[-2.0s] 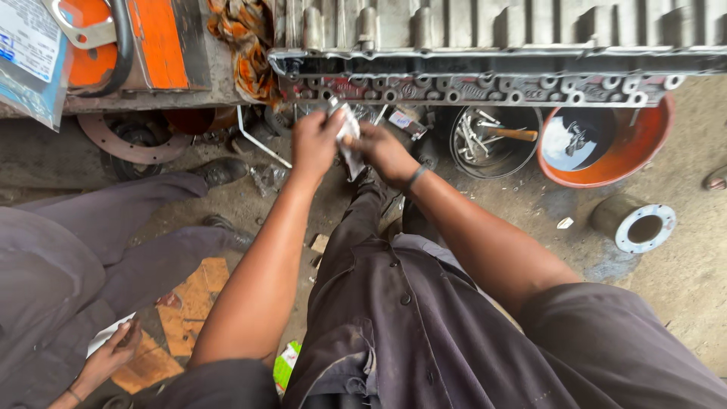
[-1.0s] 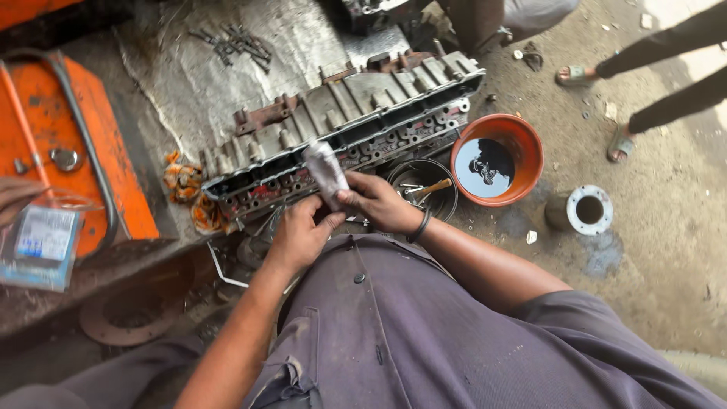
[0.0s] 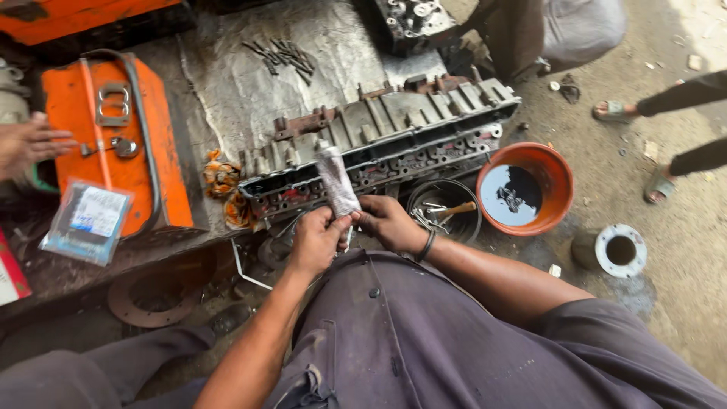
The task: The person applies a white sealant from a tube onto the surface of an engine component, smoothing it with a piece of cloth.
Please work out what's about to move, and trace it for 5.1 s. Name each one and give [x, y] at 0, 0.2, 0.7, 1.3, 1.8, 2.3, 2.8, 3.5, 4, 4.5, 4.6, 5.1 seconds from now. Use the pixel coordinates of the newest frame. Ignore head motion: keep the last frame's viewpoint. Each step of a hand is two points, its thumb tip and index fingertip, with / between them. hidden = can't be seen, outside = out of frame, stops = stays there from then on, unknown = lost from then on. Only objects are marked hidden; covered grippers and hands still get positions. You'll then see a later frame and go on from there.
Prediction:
crumpled white sealant tube: [337, 184] [334, 187] [316, 222] [292, 233] [285, 248] [285, 240] [283, 219] [292, 212] [292, 212] [287, 209] stops
left hand: [349, 217]/[352, 220] [341, 220]/[343, 224] [328, 246]/[330, 243] [302, 253]/[304, 252] [294, 263]/[291, 258] [292, 247]/[283, 252] [282, 210]/[283, 214] [285, 202]/[287, 212] [285, 200]/[284, 211] [279, 199]/[280, 208] [278, 199]/[279, 207] [274, 201]/[274, 216]
right hand: [352, 214]/[348, 213] [346, 218]/[342, 222] [331, 249]/[330, 249] [307, 257]/[311, 261] [296, 270]/[305, 265] [291, 256]/[284, 242] [286, 226]/[282, 228] [296, 218]/[293, 224] [295, 217]/[290, 220] [291, 216]/[285, 219] [290, 215]/[284, 219] [286, 216]/[280, 222]

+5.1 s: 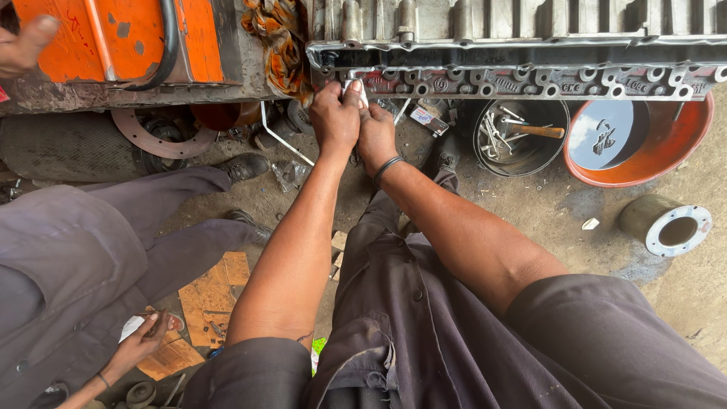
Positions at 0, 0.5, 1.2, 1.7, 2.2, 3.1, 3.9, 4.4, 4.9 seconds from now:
crumpled white sealant tube: [359, 98] [354, 99] [351, 96] [348, 95] [345, 97] [348, 92] [348, 87] [352, 87] [357, 84]
left hand: [357, 82]/[350, 103] [350, 83]/[347, 97] [347, 83]/[337, 105] [346, 79]/[334, 103] [344, 79]/[333, 101] [346, 75]/[335, 100] [347, 70]/[335, 97] [350, 70]/[337, 98] [357, 67]/[343, 95]
right hand: [360, 105]/[350, 110] [355, 107]/[344, 111] [351, 105]/[340, 110] [348, 103]/[337, 111] [346, 103]/[335, 113] [348, 98]/[335, 108] [349, 97]/[336, 105] [353, 95]/[342, 106] [359, 91]/[346, 103]

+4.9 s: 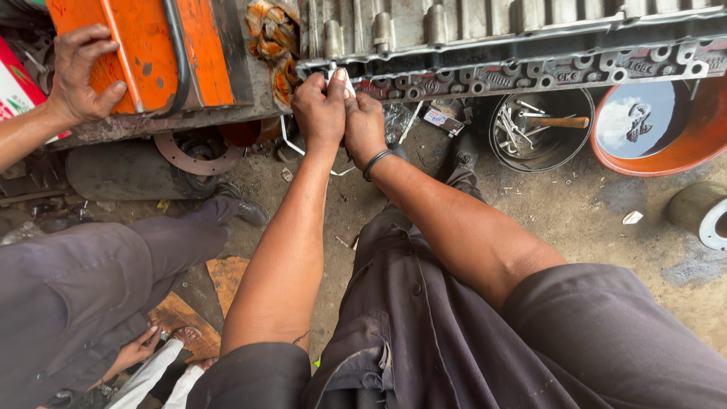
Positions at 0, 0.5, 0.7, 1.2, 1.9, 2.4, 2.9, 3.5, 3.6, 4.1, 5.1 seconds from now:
crumpled white sealant tube: [345, 87] [349, 89] [347, 93] [333, 172] [452, 163] [444, 185] [420, 246] [366, 251] [359, 244] [366, 254] [411, 205]
left hand: [341, 71]/[332, 99] [349, 75]/[338, 99] [348, 87]/[340, 97] [336, 171]/[329, 160] [453, 171]/[446, 166] [450, 178]/[442, 179] [417, 235]/[407, 235] [364, 238]/[360, 233] [359, 235]/[354, 231] [366, 244]/[362, 236] [412, 203]/[408, 209]
right hand: [349, 94]/[338, 106] [352, 102]/[341, 110] [347, 116]/[342, 120] [407, 162]/[402, 154] [497, 194]/[470, 152] [529, 184]/[509, 165] [511, 192]/[498, 186] [622, 196]/[606, 188] [620, 204]/[606, 197] [561, 230]/[547, 223] [481, 166]/[482, 161]

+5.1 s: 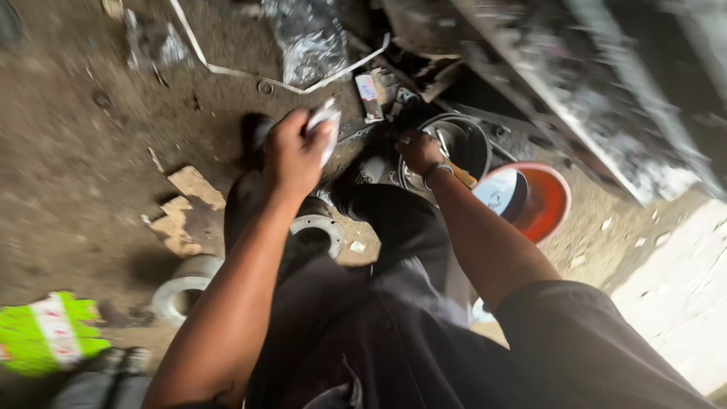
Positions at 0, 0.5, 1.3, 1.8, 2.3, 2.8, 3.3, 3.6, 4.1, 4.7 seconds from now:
crumpled white sealant tube: [326, 127] [349, 68] [351, 78] [325, 86] [321, 95] [330, 82] [334, 88] stops
small white tube cap: hidden hidden hidden hidden hidden [360, 82] [350, 99] [349, 101] hidden hidden
left hand: [330, 126]/[318, 132] [351, 70]/[343, 66] [363, 74]/[356, 68] [342, 79]/[344, 70] [336, 81]/[340, 75] [343, 98]/[337, 85] [338, 99]/[329, 82] [333, 98]/[332, 86] [328, 93]/[327, 84] [328, 95]/[330, 85]
right hand: [399, 149]/[402, 145] [372, 142]/[372, 133] [357, 132]/[359, 121] [345, 79]/[368, 46] [340, 85]/[358, 64] [359, 87]/[377, 60] [352, 100]/[357, 76] [351, 92]/[358, 75] stops

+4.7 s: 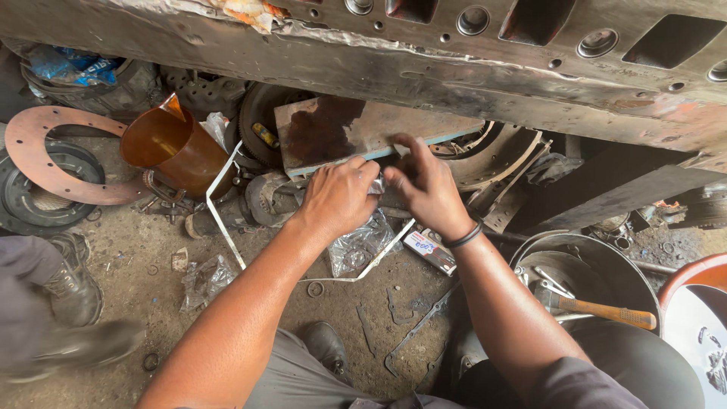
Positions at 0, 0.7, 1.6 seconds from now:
crumpled white sealant tube: [374, 186] [379, 184] [278, 111]
small white tube cap: hidden [389, 182] [288, 86]
left hand: [368, 193]/[366, 181] [370, 180]/[373, 179] [299, 114]/[271, 104]
right hand: [391, 173]/[393, 142] [392, 172]/[393, 154] [396, 165]/[409, 143]

